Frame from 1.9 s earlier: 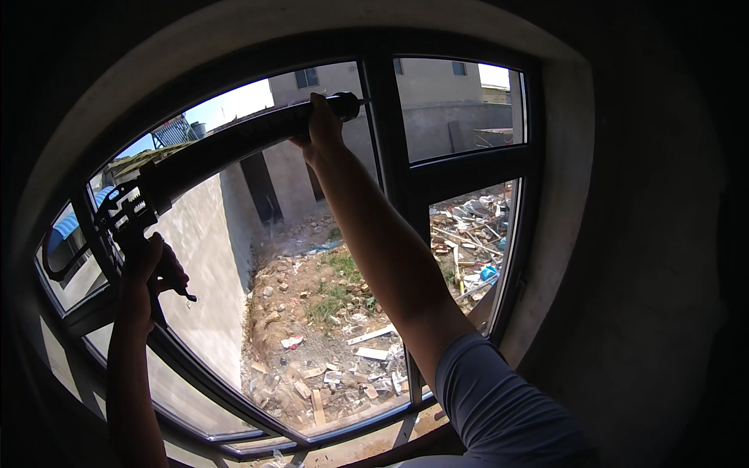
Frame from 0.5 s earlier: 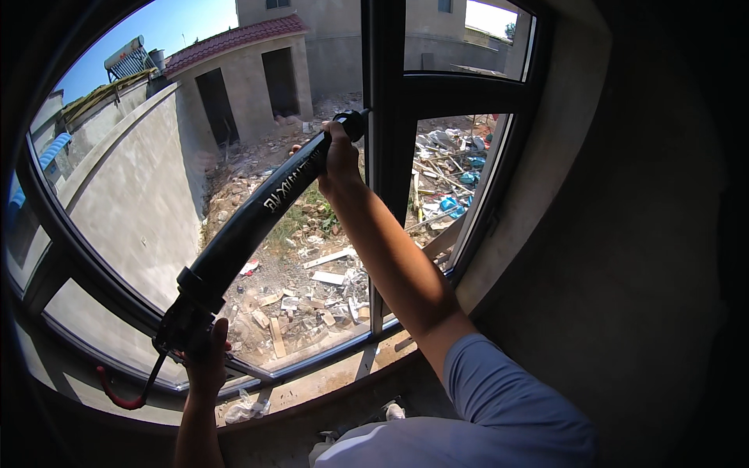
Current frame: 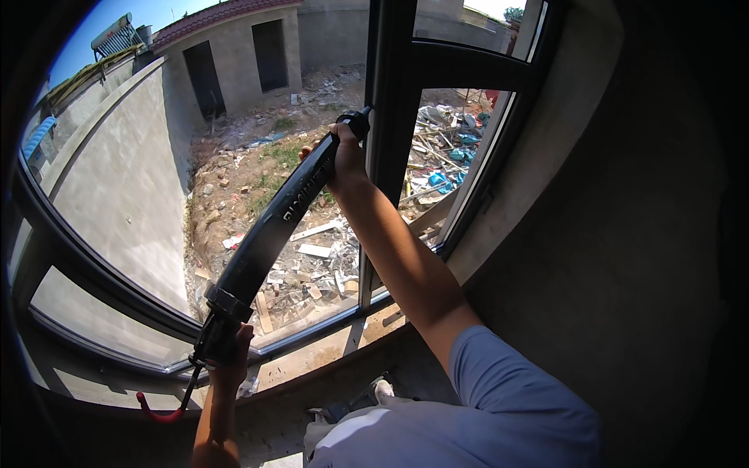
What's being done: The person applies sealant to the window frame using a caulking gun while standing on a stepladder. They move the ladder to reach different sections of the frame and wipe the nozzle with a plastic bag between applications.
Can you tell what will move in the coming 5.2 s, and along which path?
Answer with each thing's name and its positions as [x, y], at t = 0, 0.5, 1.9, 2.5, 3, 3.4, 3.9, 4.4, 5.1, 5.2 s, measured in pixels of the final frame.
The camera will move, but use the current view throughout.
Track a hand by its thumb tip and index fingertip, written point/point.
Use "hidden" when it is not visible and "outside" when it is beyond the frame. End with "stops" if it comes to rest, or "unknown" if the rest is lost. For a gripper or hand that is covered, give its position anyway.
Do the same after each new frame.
black caulking gun with red hook: [264, 243] [277, 249] [318, 309] [328, 327] [331, 332] [332, 343] [334, 348] [336, 353] stops
left hand: [248, 330]/[239, 319] [264, 333]/[259, 325] [298, 363]/[288, 366] [317, 373]/[308, 367] [317, 376]/[309, 372] [319, 379]/[312, 378] [321, 382]/[316, 378] [326, 381]/[320, 380] [334, 381]/[326, 377] [335, 382]/[327, 376]
right hand: [334, 125]/[326, 136] [337, 127]/[330, 139] [343, 216]/[343, 227] [345, 243]/[346, 252] [348, 253]/[347, 262] [350, 267]/[351, 276] [351, 282]/[353, 288] [352, 289]/[356, 294] stops

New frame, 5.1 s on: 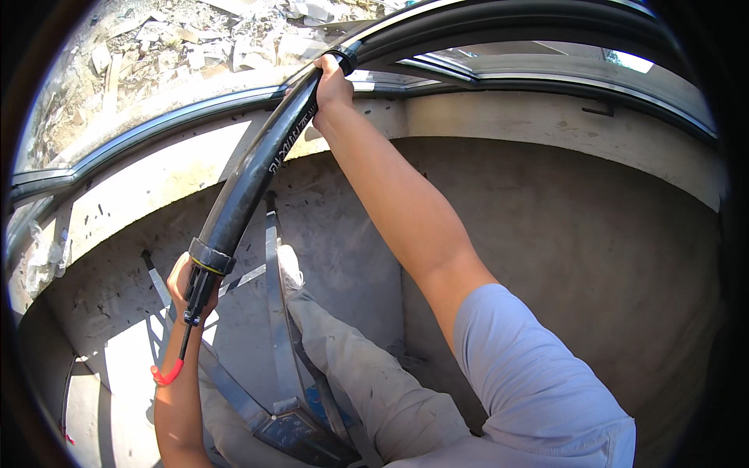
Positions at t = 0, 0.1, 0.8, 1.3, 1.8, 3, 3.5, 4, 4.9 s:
black caulking gun with red hook: [238, 201] [238, 200] [222, 189] [204, 165] [200, 162] [117, 447] [112, 421] [133, 425] [97, 375]
left hand: [222, 271]/[205, 257] [225, 270]/[206, 254] [207, 285]/[215, 281] [144, 276]/[173, 238] [161, 254]/[185, 259] outside [144, 455]/[138, 453] [162, 453]/[148, 447] [111, 398]/[96, 388]
right hand: [319, 63]/[315, 73] [318, 63]/[315, 74] [300, 65]/[309, 75] [297, 60]/[326, 75] [292, 59]/[316, 78] [336, 341]/[318, 331] [338, 348]/[326, 338] [330, 362]/[317, 353] [290, 358]/[301, 348]

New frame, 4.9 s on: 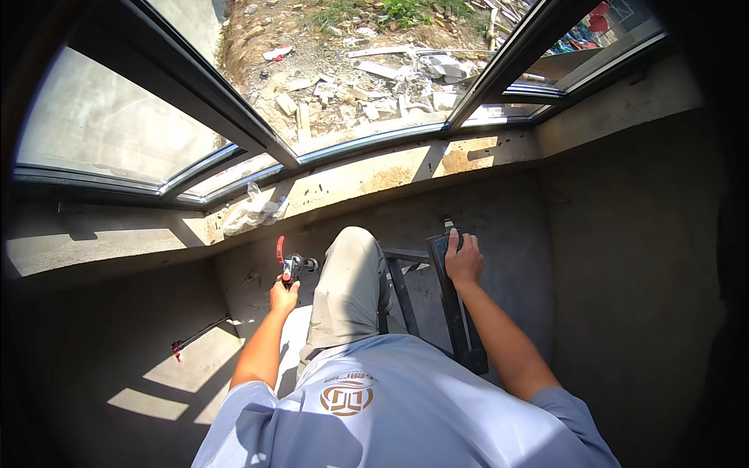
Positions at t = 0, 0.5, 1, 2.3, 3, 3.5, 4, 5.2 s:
black caulking gun with red hook: [295, 266] [283, 283] [282, 285] [264, 313] [253, 357] [258, 367] [278, 352] [296, 296]
metal stepladder: [435, 281] [435, 281] [435, 281] [435, 281] [419, 267] [437, 315] [449, 330] [451, 323]
left hand: [297, 283]/[286, 276] [285, 303]/[275, 294] [284, 303]/[275, 297] [264, 325]/[257, 321] [255, 367]/[249, 364] [260, 378]/[254, 375] [278, 366]/[271, 360] [296, 308]/[291, 299]

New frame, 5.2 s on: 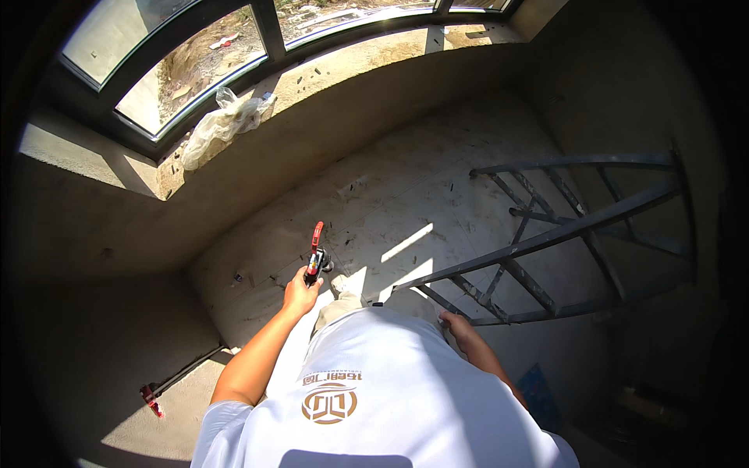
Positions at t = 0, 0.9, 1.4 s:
black caulking gun with red hook: [318, 261] [366, 134] [371, 162]
left hand: [322, 282]/[309, 269] [387, 160]/[352, 145] [402, 193]/[370, 170]
right hand: [437, 312]/[431, 316] [368, 139]/[365, 152] [384, 166]/[382, 174]

